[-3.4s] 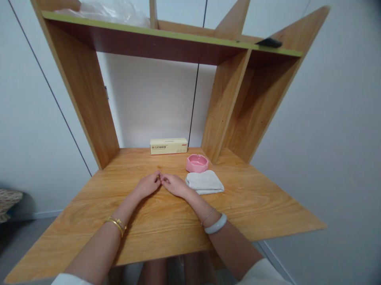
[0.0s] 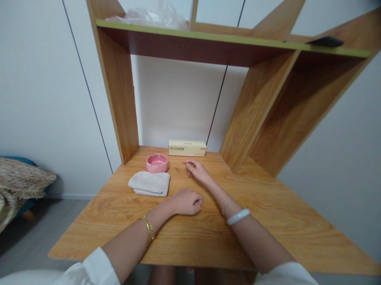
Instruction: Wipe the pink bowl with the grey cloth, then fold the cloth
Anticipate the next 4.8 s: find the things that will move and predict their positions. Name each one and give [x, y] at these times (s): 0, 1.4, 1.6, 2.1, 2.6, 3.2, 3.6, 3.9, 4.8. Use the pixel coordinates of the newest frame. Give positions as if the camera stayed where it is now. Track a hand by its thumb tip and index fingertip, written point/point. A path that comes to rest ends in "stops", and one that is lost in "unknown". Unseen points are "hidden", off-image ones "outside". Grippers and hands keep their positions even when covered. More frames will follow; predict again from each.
grey cloth: [149, 184] [149, 184] [149, 184] [149, 184] [149, 184] [149, 184] [154, 185] [182, 182] [200, 175]
left hand: [195, 205]/[197, 210] [188, 192]/[189, 195] [189, 192]/[189, 195] [188, 192]/[189, 195] [189, 192]/[189, 195] [186, 183]/[188, 187] [151, 158]/[155, 157] [146, 158]/[143, 156] [158, 164]/[156, 161]
right hand: [184, 165]/[181, 165] [189, 181]/[186, 182] [189, 181]/[186, 183] [189, 181]/[186, 182] [190, 181]/[186, 183] [188, 180]/[186, 183] [161, 185]/[169, 191] [194, 182]/[198, 184] [201, 160]/[203, 164]

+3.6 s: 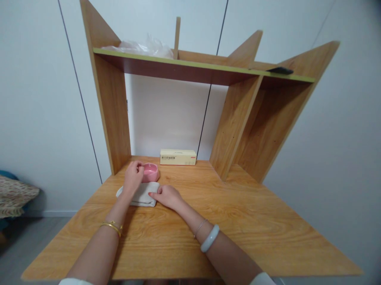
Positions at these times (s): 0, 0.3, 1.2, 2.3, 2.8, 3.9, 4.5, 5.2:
pink bowl: [149, 173] [148, 174] [154, 175] [175, 178] [176, 178] [181, 174] [177, 179] [176, 179]
grey cloth: [143, 195] [172, 191] [188, 183] [186, 184] [187, 187] stops
left hand: [141, 168]/[145, 167] [137, 168]/[134, 166] [149, 174]/[146, 171] [177, 186]/[167, 166] [178, 186]/[167, 166] [181, 188]/[168, 167] [178, 188]/[174, 175] [174, 184]/[169, 171]
right hand: [151, 195]/[159, 201] [184, 191]/[187, 193] [190, 169]/[192, 172] [185, 178]/[190, 170] [188, 179]/[192, 169] [189, 178]/[189, 169] [186, 179]/[193, 168] [187, 179]/[195, 166]

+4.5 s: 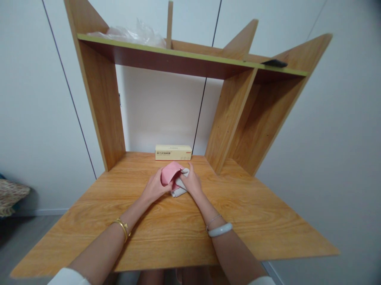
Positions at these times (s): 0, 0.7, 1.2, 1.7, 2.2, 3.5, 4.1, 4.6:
pink bowl: [171, 173] [171, 174] [174, 168] [164, 171] [151, 165] [198, 174] stops
grey cloth: [180, 184] [180, 183] [179, 185] [176, 181] [169, 189] [189, 208] [184, 210] [192, 203]
left hand: [173, 182]/[169, 170] [169, 178]/[164, 166] [174, 180]/[163, 162] [161, 171]/[157, 169] [146, 165]/[147, 171] [176, 185]/[171, 195] [171, 189]/[168, 197] [172, 189]/[168, 198]
right hand: [181, 174]/[188, 163] [182, 173]/[190, 161] [183, 173]/[182, 164] [180, 167]/[188, 160] [173, 183]/[174, 185] [208, 174]/[204, 181] [188, 209]/[187, 201] [198, 194]/[198, 195]

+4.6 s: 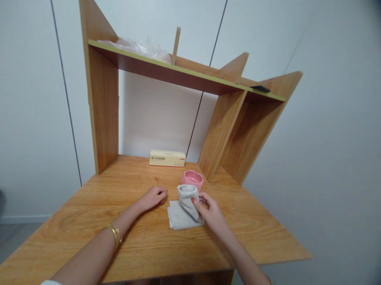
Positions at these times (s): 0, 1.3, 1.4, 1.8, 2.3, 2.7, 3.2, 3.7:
grey cloth: [186, 209] [191, 210] [184, 212] [183, 214] [198, 206] [205, 206] stops
left hand: [166, 195]/[162, 204] [171, 193]/[166, 201] [170, 192]/[166, 200] [170, 192]/[166, 200] [169, 190]/[167, 199] [169, 190]/[166, 200] [168, 188]/[166, 199] [154, 183]/[154, 191]
right hand: [192, 200]/[191, 202] [208, 215]/[213, 190] [201, 220]/[199, 193] [195, 211]/[190, 206] [206, 215]/[197, 211] [199, 190]/[196, 184] [197, 187]/[197, 189] [160, 190]/[161, 179]

